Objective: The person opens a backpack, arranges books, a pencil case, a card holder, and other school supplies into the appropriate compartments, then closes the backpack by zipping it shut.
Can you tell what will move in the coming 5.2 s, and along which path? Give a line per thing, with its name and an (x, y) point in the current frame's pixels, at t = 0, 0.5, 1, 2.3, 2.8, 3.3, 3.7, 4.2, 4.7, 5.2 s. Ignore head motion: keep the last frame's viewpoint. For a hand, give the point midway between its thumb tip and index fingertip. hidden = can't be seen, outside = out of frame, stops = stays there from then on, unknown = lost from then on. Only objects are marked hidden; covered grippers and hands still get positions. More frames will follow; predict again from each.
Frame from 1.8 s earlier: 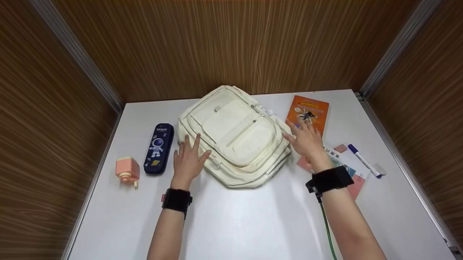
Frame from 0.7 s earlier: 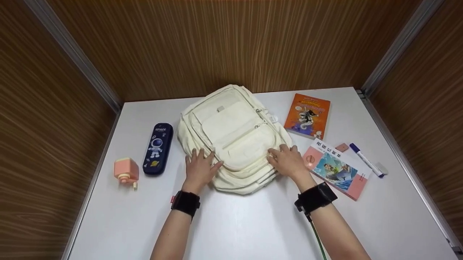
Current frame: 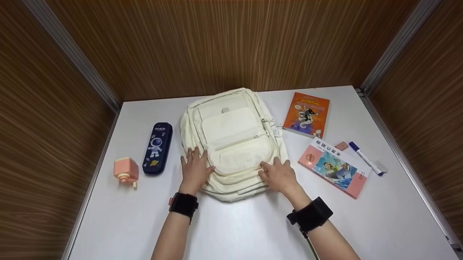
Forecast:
left hand: (215, 157) (240, 162) (237, 163) unknown
right hand: (263, 166) (255, 173) (255, 175) (278, 133) (278, 135) stops

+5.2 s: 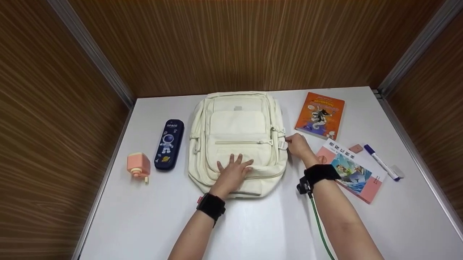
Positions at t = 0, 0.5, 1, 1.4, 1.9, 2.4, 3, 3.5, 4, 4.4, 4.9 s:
right hand: (289, 139) (291, 140) (293, 159) (293, 161) (293, 170) (290, 166) (275, 169) (269, 171) (267, 166) (262, 175) (262, 180)

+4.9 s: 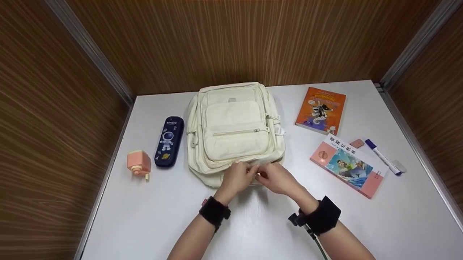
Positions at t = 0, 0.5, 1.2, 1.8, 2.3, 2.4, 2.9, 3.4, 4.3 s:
left hand: (258, 170) (259, 173) (257, 168) (252, 170) (238, 171) (235, 172) (220, 173) (221, 178) (201, 172)
right hand: (261, 176) (261, 158) (257, 157) (259, 158) (263, 159) (265, 159) (270, 160) (241, 166) (245, 164)

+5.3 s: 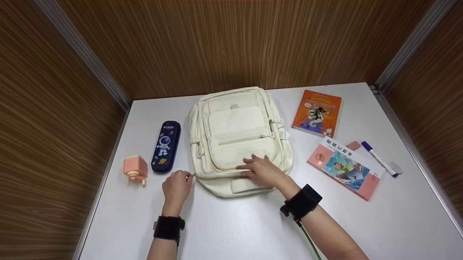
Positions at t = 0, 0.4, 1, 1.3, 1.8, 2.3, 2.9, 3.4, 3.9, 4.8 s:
left hand: (197, 174) (193, 164) (191, 153) (190, 150) (191, 148) (205, 148) (235, 166) (230, 162) (223, 156) (214, 125)
right hand: (243, 169) (243, 171) (244, 173) (244, 174) (245, 173) (259, 169) (263, 160) (264, 155) (264, 145) (250, 175)

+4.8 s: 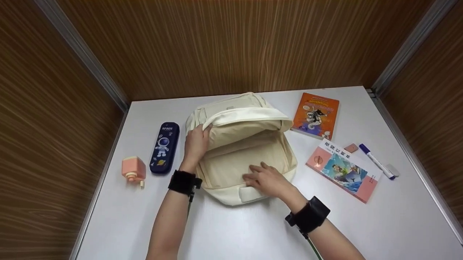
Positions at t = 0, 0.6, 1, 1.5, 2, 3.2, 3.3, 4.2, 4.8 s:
pink and white book: (344, 170) (344, 170) (344, 170) (343, 169) (335, 169) (317, 166) (317, 166) (318, 165) (329, 156)
left hand: (214, 126) (205, 114) (203, 115) (204, 117) (204, 117) (204, 119) (204, 119) (205, 120) (207, 115)
right hand: (249, 176) (253, 185) (273, 162) (329, 161) (318, 166) (340, 171) (340, 172) (341, 169) (359, 143)

